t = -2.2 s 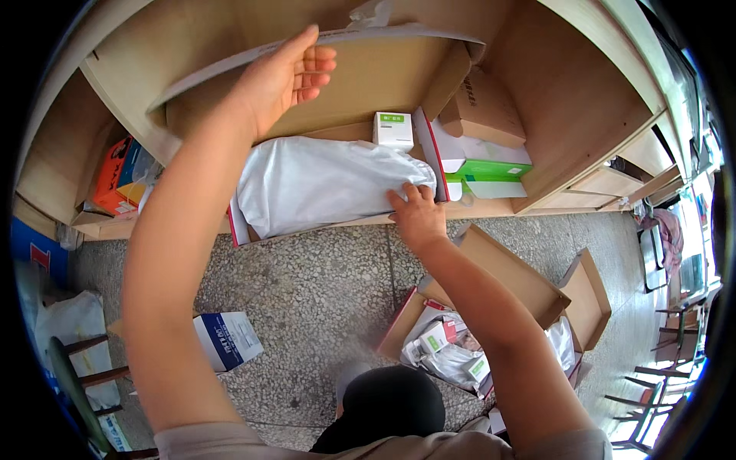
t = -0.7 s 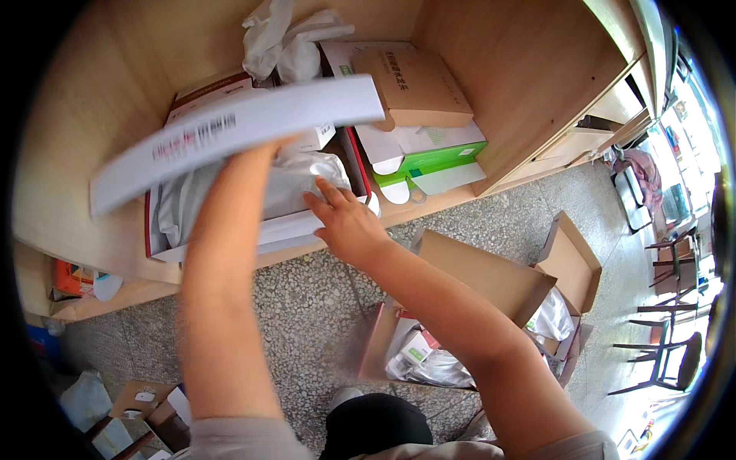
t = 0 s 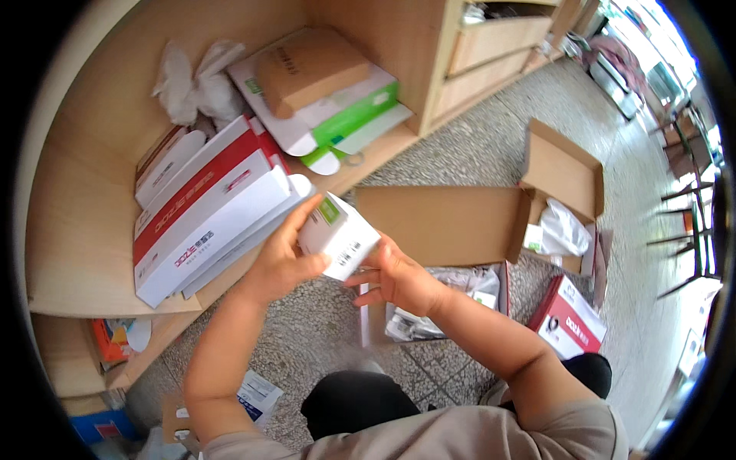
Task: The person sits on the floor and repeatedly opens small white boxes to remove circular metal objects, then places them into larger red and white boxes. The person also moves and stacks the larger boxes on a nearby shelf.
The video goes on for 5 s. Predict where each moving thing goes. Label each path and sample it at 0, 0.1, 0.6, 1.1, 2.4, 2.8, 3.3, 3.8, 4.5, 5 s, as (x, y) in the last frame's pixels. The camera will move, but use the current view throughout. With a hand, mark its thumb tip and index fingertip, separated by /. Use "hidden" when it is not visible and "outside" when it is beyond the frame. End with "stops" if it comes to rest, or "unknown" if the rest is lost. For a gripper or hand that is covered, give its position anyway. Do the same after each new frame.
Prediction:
small white box with green label: (338, 236) (377, 246) (466, 242) (460, 251) (447, 256) (452, 253) (446, 250) (447, 248) (468, 259) (469, 260)
left hand: (326, 257)/(319, 200) (368, 276)/(354, 212) (451, 276)/(441, 208) (455, 245)/(425, 212) (405, 218)/(424, 224) (406, 220)/(434, 227) (398, 219)/(421, 223) (393, 213)/(412, 210) (409, 213)/(435, 210) (414, 215)/(441, 214)
right hand: (385, 241)/(358, 233) (422, 231)/(367, 238) (482, 235)/(448, 214) (459, 267)/(453, 231) (480, 267)/(471, 247) (457, 287)/(466, 272) (466, 269)/(462, 261) (468, 265)/(472, 237) (472, 290)/(491, 248) (471, 289)/(497, 243)

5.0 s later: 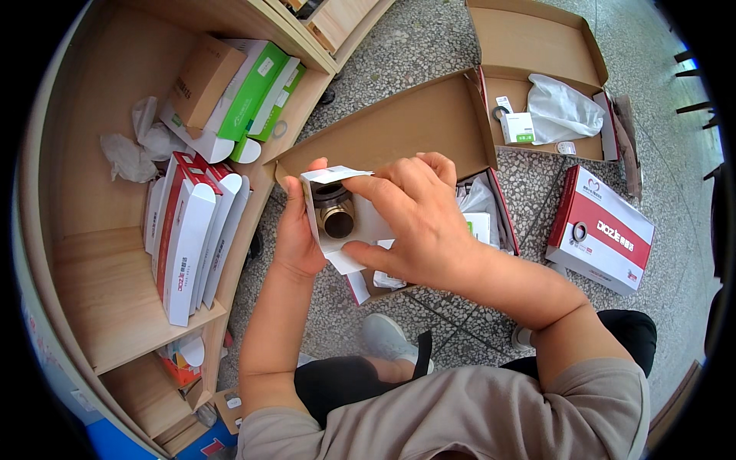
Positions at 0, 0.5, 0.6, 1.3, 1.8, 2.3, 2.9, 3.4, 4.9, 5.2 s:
small white box with green label: (333, 214) (340, 212) (341, 211) (342, 205) (344, 190) (366, 193) (370, 190) (380, 188) (247, 255) (253, 269)
left hand: (287, 178)/(326, 159) (298, 176)/(335, 167) (300, 175)/(337, 167) (309, 174)/(347, 168) (301, 169)/(343, 165) (318, 167)/(341, 158) (321, 169)/(343, 155) (324, 169)/(348, 156) (230, 268)/(244, 257) (232, 276)/(240, 266)
right hand: (360, 245)/(355, 182) (362, 238)/(361, 181) (365, 233)/(361, 178) (362, 243)/(370, 210) (395, 172)/(395, 139) (388, 200)/(387, 159) (390, 203)/(387, 156) (377, 205)/(378, 169) (250, 263)/(254, 214) (254, 277)/(259, 234)

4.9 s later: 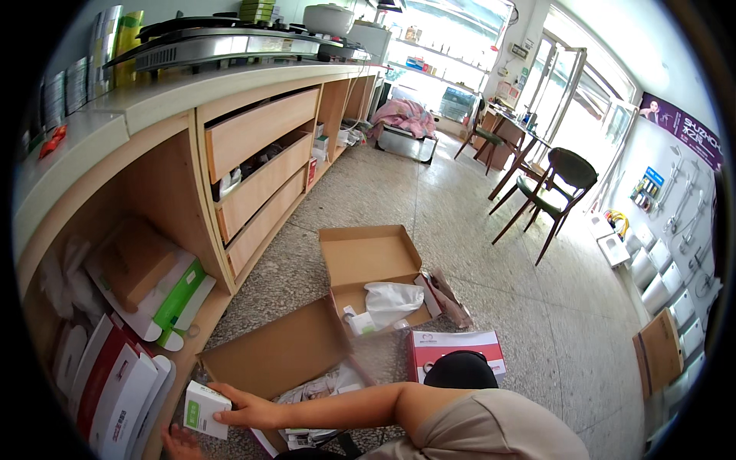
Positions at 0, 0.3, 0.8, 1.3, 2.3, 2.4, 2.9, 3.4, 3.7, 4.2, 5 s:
large red and white box: (113, 385) (113, 385) (113, 385) (95, 397) (106, 399) (107, 401) (108, 397) (107, 347) (133, 280) (136, 263) (136, 263)
small white box with green label: (207, 411) (206, 426) (209, 420) (158, 404) hidden hidden hidden hidden hidden hidden hidden
large red and white box: hidden hidden (118, 439) (118, 439) (118, 439) (118, 439) (118, 439) (118, 439) (118, 439) (107, 403) (107, 398)
left hand: (158, 436)/(170, 430) (150, 450)/(155, 443) (124, 430)/(126, 424) unknown
right hand: (216, 413)/(205, 384) (213, 428)/(203, 402) (212, 417)/(208, 401) (158, 401)/(167, 402) (178, 406)/(174, 395) (173, 389)/(176, 383) (137, 357)/(144, 352) (183, 376)/(178, 369) (163, 288)/(158, 290) (177, 297)/(184, 293) (170, 391)/(157, 387)

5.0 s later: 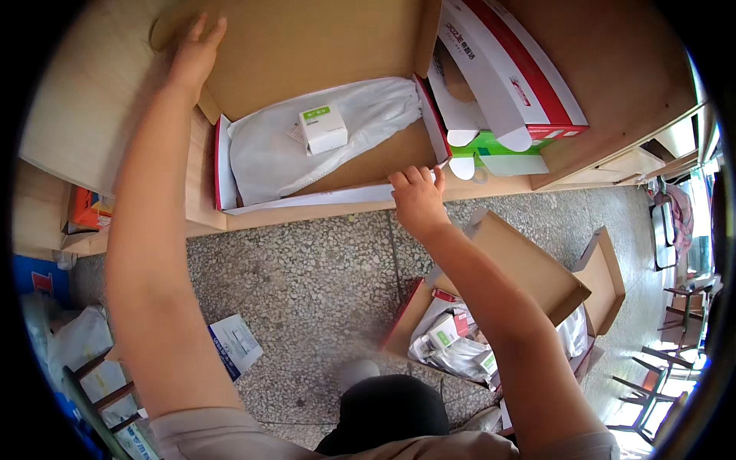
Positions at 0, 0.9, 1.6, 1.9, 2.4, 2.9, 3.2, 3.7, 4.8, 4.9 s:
large red and white box: (328, 132) (343, 155) (336, 169) stops
small white box with green label: (323, 129) (360, 146) (567, 293) (595, 301) (593, 306) (596, 302) (596, 308) (602, 315) (598, 320) (598, 322)
brass threaded fitting: hidden hidden hidden hidden (570, 283) (573, 286) (575, 287) (578, 289) (574, 299) (574, 304)
left hand: (227, 20)/(208, 23) (359, 105)/(371, 129) (564, 309)/(562, 259) (614, 289)/(594, 256) (591, 248)/(587, 260) (593, 250)/(588, 265) (591, 252)/(593, 270) (597, 249)/(601, 260) (587, 266)/(590, 284) (586, 273)/(587, 289)
right hand: (402, 197)/(393, 179) (409, 228)/(424, 183) (570, 316)/(568, 282) (598, 318)/(599, 279) (598, 339)/(611, 311) (586, 337)/(597, 328) (584, 341)/(588, 345) (587, 352)/(594, 351) (607, 325)/(617, 309) (614, 321)/(614, 311)

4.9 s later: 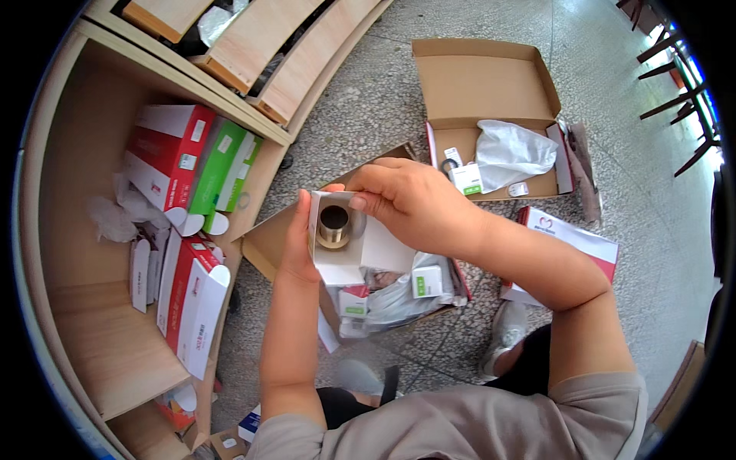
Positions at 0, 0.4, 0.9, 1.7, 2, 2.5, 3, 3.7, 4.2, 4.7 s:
small white box with green label: (340, 233) (422, 236) (451, 240) (471, 236) (471, 240) (475, 245) (469, 247) (481, 241) stops
metal ring: (531, 271) (531, 271) (531, 271) (531, 271) (531, 271) (531, 271) (528, 268) (511, 220) stops
brass threaded fitting: (333, 225) (410, 240) (465, 238) (493, 230) (495, 235) (482, 240) hidden hidden hidden hidden
left hand: (304, 192)/(342, 188) (386, 205)/(416, 211) (422, 224)/(439, 230) (444, 218)/(463, 225) (446, 220)/(462, 223) (466, 231)/(463, 233) (463, 238)/(453, 225) (469, 212)/(461, 194) (462, 197)/(452, 165) (456, 195)/(446, 163)
right hand: (356, 208)/(353, 192) (437, 197)/(434, 202) (479, 241)/(473, 233) (504, 240)/(506, 234) (506, 248)/(508, 239) (566, 210)/(568, 202) (530, 281)/(530, 258) (513, 219)/(510, 215) stops

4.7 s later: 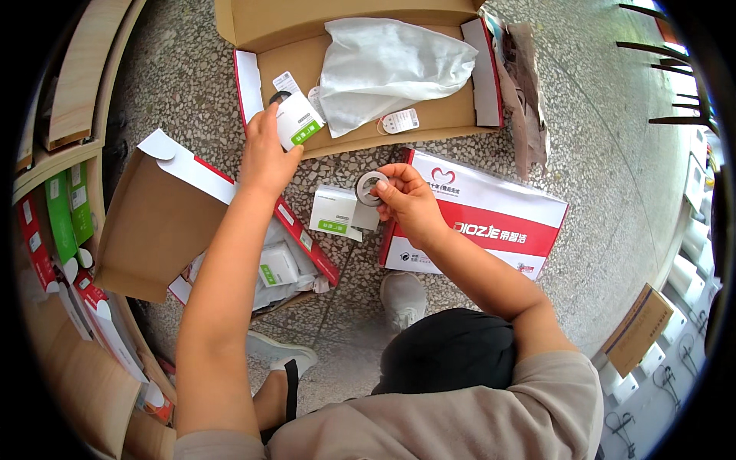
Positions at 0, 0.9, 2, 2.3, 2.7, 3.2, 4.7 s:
small white box with green label: (336, 212) (342, 214) (322, 239) (322, 229) (325, 220) (332, 224) (330, 230)
metal ring: (371, 187) (377, 215) (366, 248) (363, 264) (355, 256) (356, 231) (340, 246)
brass threaded fitting: hidden (346, 217) (319, 222) (308, 223) (320, 224) hidden hidden
left hand: (296, 145)/(272, 102) (329, 235)/(326, 185) (329, 263)/(292, 212) (336, 265)/(282, 209) (337, 250)/(286, 203) (337, 246)/(305, 212) (336, 256)/(293, 214)
right hand: (379, 182)/(379, 176) (392, 208)/(385, 193) (380, 237)/(375, 211) (377, 254)/(376, 231) (371, 246)/(372, 225) (364, 226)/(365, 206) (357, 277)/(342, 228)

